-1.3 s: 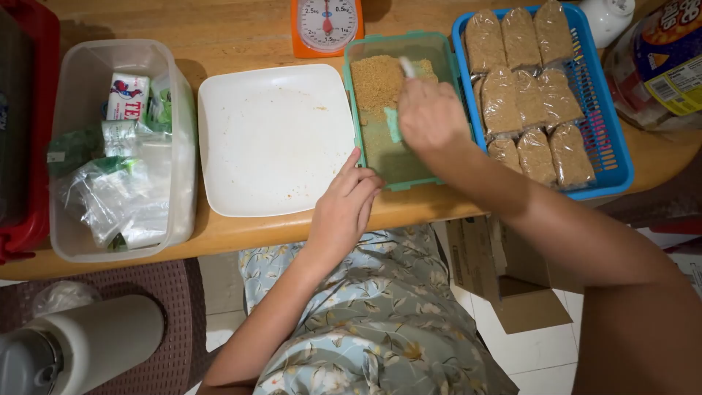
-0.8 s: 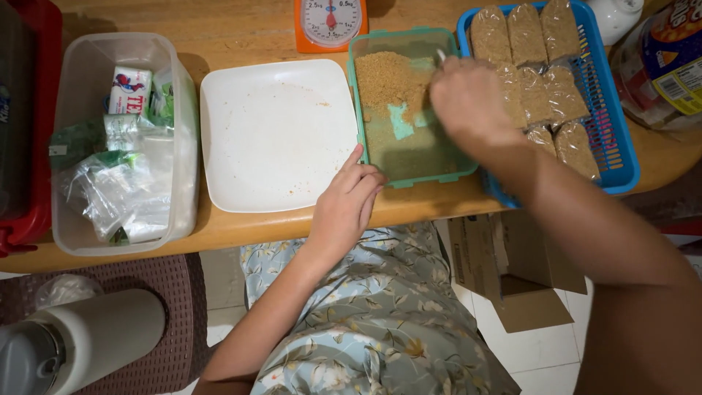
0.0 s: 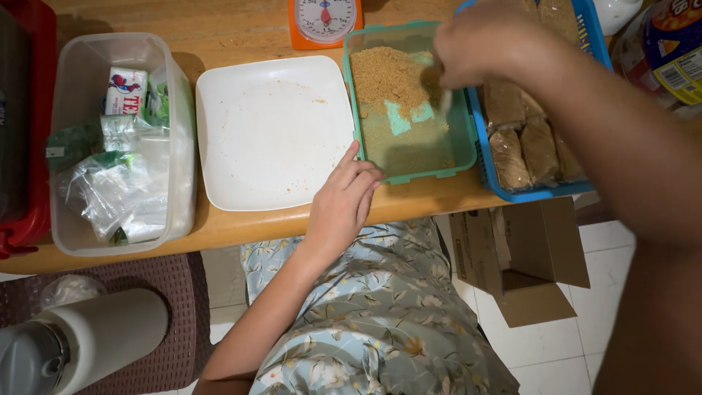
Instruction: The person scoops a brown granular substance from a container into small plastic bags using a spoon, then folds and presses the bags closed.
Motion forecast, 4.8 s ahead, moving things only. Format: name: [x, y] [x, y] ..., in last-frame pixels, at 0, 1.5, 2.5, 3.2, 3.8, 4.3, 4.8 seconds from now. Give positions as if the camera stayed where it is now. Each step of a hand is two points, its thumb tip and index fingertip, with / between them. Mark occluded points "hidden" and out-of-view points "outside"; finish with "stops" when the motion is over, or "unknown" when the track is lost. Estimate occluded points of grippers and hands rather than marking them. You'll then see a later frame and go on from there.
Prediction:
white plastic spoon: [446, 97] hidden hidden [398, 66] [415, 50] [393, 130] [403, 134]
right hand: [451, 75]/[473, 86] [424, 48]/[424, 53] [416, 63]/[378, 52] [396, 59]/[408, 57] [421, 69]/[424, 54] [404, 119]/[403, 123] [411, 126]/[413, 132]

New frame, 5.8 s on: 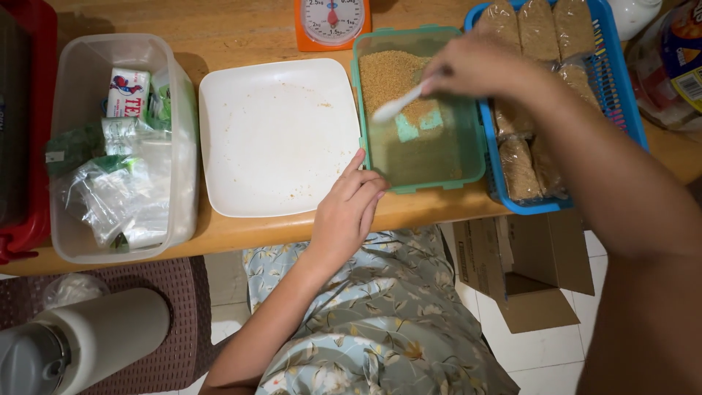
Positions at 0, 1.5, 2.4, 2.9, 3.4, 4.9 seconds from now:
white plastic spoon: [404, 101] [441, 118] [440, 85] [447, 97] [436, 106] [439, 76]
right hand: [426, 92]/[425, 95] [456, 98]/[457, 103] [454, 61]/[451, 72] [458, 75]/[468, 81] [457, 71]/[474, 78] [454, 53]/[445, 61]

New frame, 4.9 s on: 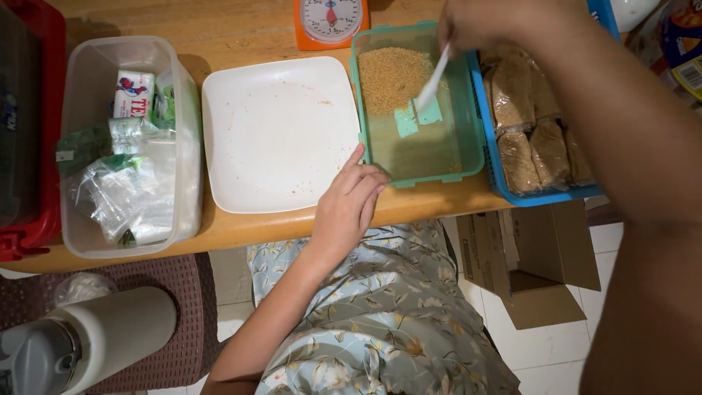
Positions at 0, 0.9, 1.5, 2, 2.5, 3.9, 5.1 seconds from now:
white plastic spoon: [438, 72] [426, 51] [437, 60] [446, 68] hidden hidden [450, 83]
right hand: [452, 48]/[444, 57] [442, 29]/[435, 35] unknown

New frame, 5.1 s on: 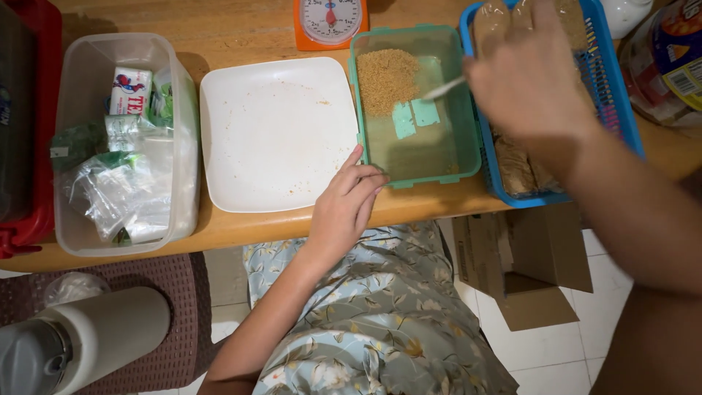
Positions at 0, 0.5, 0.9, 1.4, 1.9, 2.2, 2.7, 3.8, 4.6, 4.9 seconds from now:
white plastic spoon: [448, 87] [430, 113] [435, 94] [433, 98] [417, 132] stops
small clear plastic bag: hidden hidden hidden hidden hidden hidden [109, 186] [323, 192] [325, 197] [334, 201]
bundle of clear plastic bags: [110, 193] [110, 193] [110, 193] [102, 178] [98, 182] [111, 190] [64, 195] [109, 185] [122, 194] [122, 194]
left hand: [375, 186]/[388, 178] [314, 196]/[307, 185] [186, 202]/[195, 196] [165, 186]/[138, 195] [166, 190]/[144, 189] [116, 176]/[121, 181] [101, 191]/[110, 168] [127, 173]/[83, 141] [316, 175]/[307, 192] [333, 192]/[331, 186]
right hand: [469, 68]/[491, 76] [466, 102]/[447, 96] [461, 95]/[450, 85] [455, 108]/[453, 70] [366, 162]/[356, 147] [248, 203]/[232, 186] [131, 193]/[130, 188] [330, 178]/[313, 170] [339, 213]/[336, 212] [338, 212]/[337, 208]

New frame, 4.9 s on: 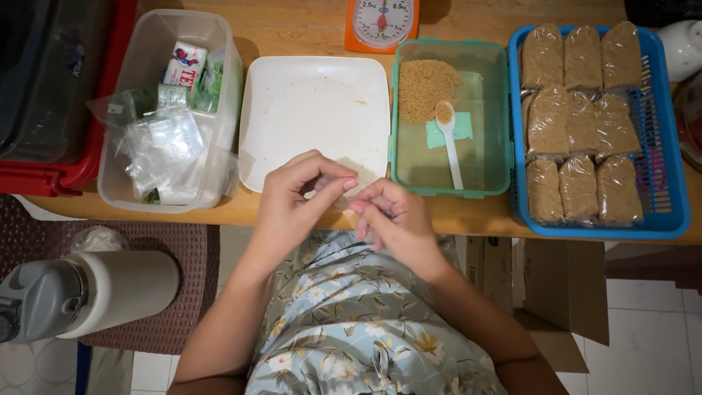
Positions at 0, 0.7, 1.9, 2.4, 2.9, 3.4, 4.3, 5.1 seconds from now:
small clear plastic bag: [353, 193] [351, 177] [341, 194] [339, 193] [344, 198] [352, 184] [341, 181] [282, 66]
left hand: [355, 183]/[353, 177] [292, 155]/[328, 130] [345, 180]/[347, 178] [338, 176]/[346, 173] [349, 190]/[344, 192] [263, 132]/[275, 110] [292, 142]/[298, 120] [243, 71]/[229, 75]
right hand: [355, 206]/[354, 203] [368, 191]/[352, 208] [363, 200]/[348, 203] [370, 197]/[353, 206] [366, 201]/[351, 206] [381, 193]/[364, 200] [379, 192]/[360, 198] [340, 165]/[334, 139]

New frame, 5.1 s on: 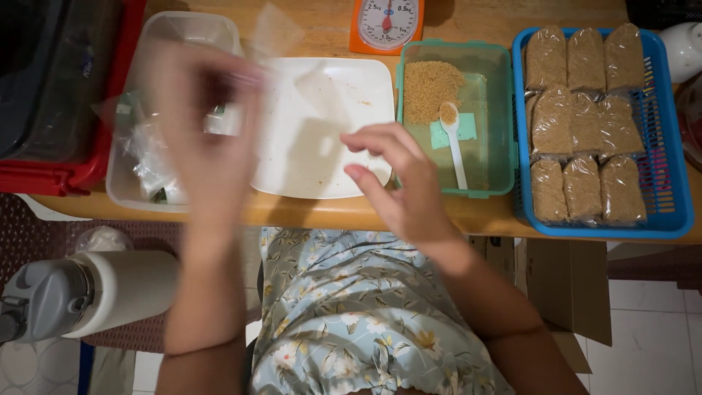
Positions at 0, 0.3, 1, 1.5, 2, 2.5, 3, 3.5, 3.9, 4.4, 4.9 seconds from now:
small clear plastic bag: [294, 68] [343, 121] [337, 110] [337, 112] [341, 116] [328, 110] [330, 103] [341, 103] [342, 99] [339, 101] [335, 97]
left hand: [255, 73]/[243, 77] [352, 121]/[337, 109] [351, 127]/[345, 131] [356, 130]/[351, 132] [336, 113]/[330, 117] [361, 141]/[355, 118] [377, 132]/[359, 103] [359, 110]/[356, 112] [363, 125]/[357, 112] [365, 120]/[361, 111] [372, 100]/[370, 100]
right hand: [349, 166]/[343, 140] [349, 120]/[352, 109] [353, 118]/[365, 124] [361, 120]/[360, 116] [367, 123]/[366, 123] [372, 116]/[370, 121] [373, 115]/[369, 122] [371, 131]/[372, 134] [379, 120]/[378, 128] [383, 120]/[380, 125] [443, 140]/[466, 137]

